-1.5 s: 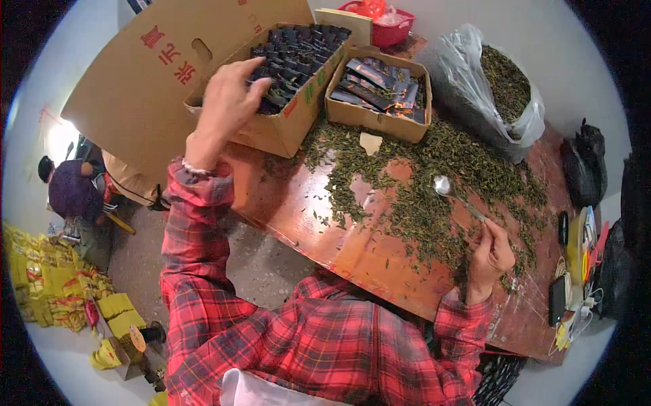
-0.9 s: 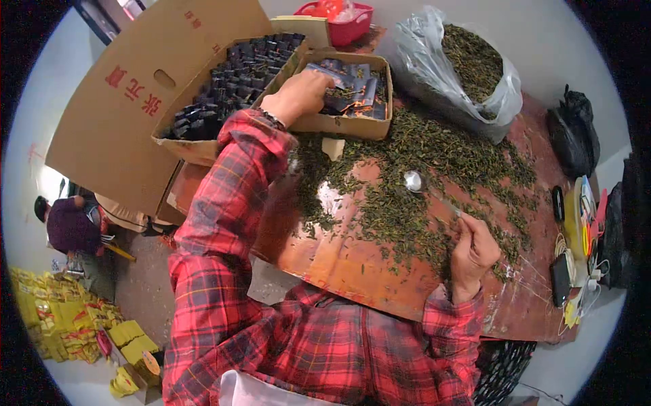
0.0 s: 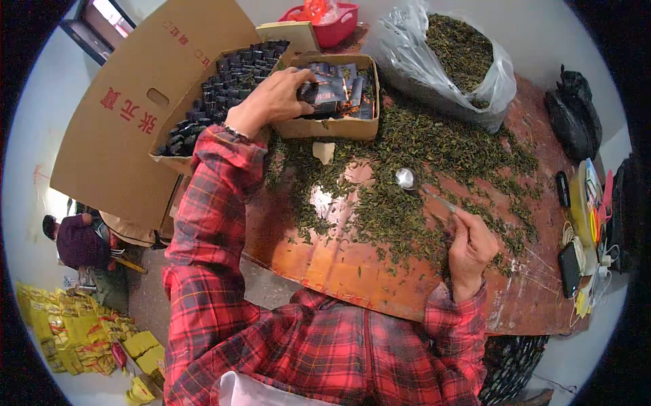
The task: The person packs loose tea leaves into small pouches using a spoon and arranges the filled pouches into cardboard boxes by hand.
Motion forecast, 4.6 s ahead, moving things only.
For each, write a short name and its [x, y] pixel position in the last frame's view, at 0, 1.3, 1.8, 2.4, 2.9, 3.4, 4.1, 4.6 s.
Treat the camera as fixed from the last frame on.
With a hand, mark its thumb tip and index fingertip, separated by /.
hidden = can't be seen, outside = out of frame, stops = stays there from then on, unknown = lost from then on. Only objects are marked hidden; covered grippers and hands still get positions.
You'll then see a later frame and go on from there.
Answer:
metal spoon: [431, 194] [410, 207] [416, 207] [422, 206] [423, 207] [425, 209] [448, 221] [430, 230]
small black tea pouch: [321, 93] [374, 163] [382, 161] [386, 175] [391, 187] [398, 196] [367, 154] [370, 160]
left hand: [308, 106]/[312, 79] [366, 179]/[382, 146] [392, 182]/[399, 150] [401, 196]/[408, 152] [392, 211]/[418, 165] [384, 205]/[414, 174] [370, 173]/[365, 139] [370, 177]/[368, 142]
right hand: [458, 216]/[458, 212] [437, 225]/[438, 220] [444, 219]/[441, 214] [441, 220]/[442, 216] [443, 220]/[443, 215] [442, 220]/[442, 216] [479, 242]/[480, 237] [460, 245]/[461, 242]

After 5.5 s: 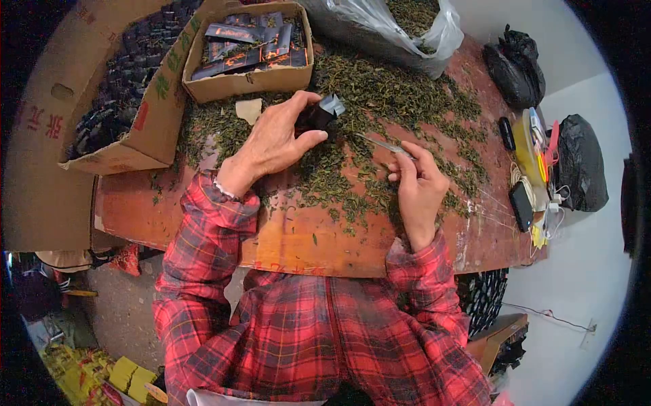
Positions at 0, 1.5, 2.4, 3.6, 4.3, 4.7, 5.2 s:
metal spoon: [374, 142] [400, 121] [381, 113] [380, 111] [390, 128] [381, 125] [383, 125]
right hand: [402, 154]/[400, 144] [447, 144]/[447, 131] [413, 135]/[415, 121] [425, 141]/[423, 127] [418, 140]/[417, 135] [409, 135]/[406, 129] [419, 136]/[415, 130]

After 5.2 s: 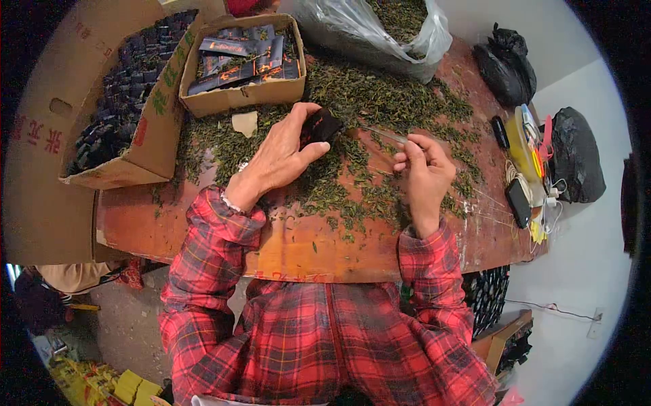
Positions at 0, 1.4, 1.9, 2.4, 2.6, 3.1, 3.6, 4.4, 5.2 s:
metal spoon: [376, 132] [391, 118] [375, 117] [378, 114] [376, 113] [369, 114] [373, 108] [357, 115] [364, 115]
right hand: [411, 142]/[407, 136] [442, 132]/[438, 123] [418, 129]/[415, 118] [428, 129]/[420, 116] [426, 132]/[419, 118] [422, 140]/[411, 120] [430, 146]/[418, 120] [418, 148]/[402, 123] [418, 137]/[407, 123]

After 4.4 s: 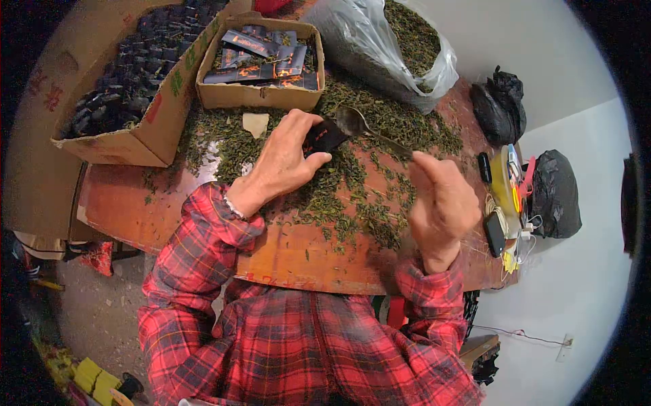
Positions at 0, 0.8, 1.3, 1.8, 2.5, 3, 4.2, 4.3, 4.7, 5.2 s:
metal spoon: [378, 137] [383, 138] [399, 149] [393, 167] [385, 171] stops
small black tea pouch: [324, 137] [324, 140] [320, 134] [311, 96] [62, 60] [75, 92] hidden hidden hidden hidden
left hand: [325, 156]/[319, 121] [328, 158]/[321, 121] [323, 152]/[317, 114] [316, 127]/[317, 54] [87, 60]/[74, 24] [94, 93]/[82, 67] [96, 127]/[96, 123] [97, 124]/[97, 119] [178, 79]/[176, 60] [283, 59]/[277, 48]
right hand: [424, 175]/[419, 152] [426, 165]/[421, 152] [437, 178]/[441, 167] [430, 189]/[432, 178] [418, 189]/[419, 181] [417, 189]/[417, 181] [415, 188]/[414, 180] [414, 187]/[414, 180] [413, 188]/[413, 181] [412, 190]/[412, 186]

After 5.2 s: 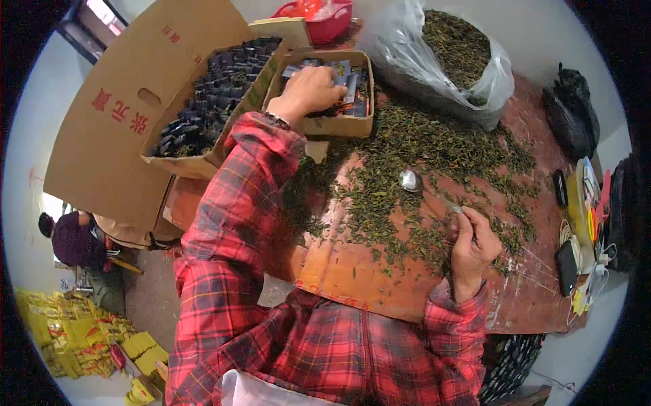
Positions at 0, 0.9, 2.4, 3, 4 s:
metal spoon: [434, 195] [435, 195] [436, 196] [452, 183] [439, 173]
small black tea pouch: hidden [316, 79] [341, 71] [389, 138] [386, 158]
left hand: [335, 90]/[329, 79] [328, 76]/[318, 66] [346, 108]/[311, 37] [382, 167]/[374, 132] [376, 182]/[378, 148]
right hand: [464, 215]/[463, 210] [462, 215]/[464, 211] [463, 214]/[463, 210] [474, 197]/[474, 191] [466, 186]/[463, 180]

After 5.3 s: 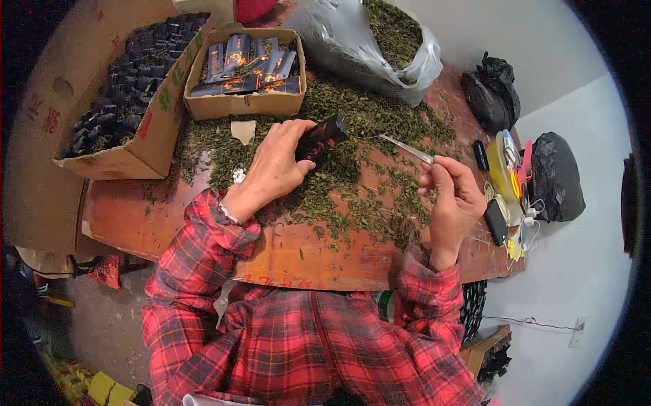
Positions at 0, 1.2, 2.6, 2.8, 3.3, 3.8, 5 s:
metal spoon: [398, 144] [382, 134] [400, 167] [385, 165] [368, 162] [371, 158] [379, 148]
small black tea pouch: [320, 140] [321, 140] [314, 133] [326, 138] [344, 140] [347, 142] [316, 138]
left hand: [309, 162]/[311, 125] [311, 163]/[310, 126] [308, 160]/[299, 122] [310, 159]/[305, 130] [325, 164]/[323, 135] [328, 164]/[327, 130] [312, 162]/[306, 127]
right hand: [437, 166]/[435, 157] [417, 161]/[409, 150] [428, 181]/[427, 173] [417, 178]/[416, 174] [393, 167]/[387, 164] [391, 165]/[386, 163] [413, 162]/[408, 157]

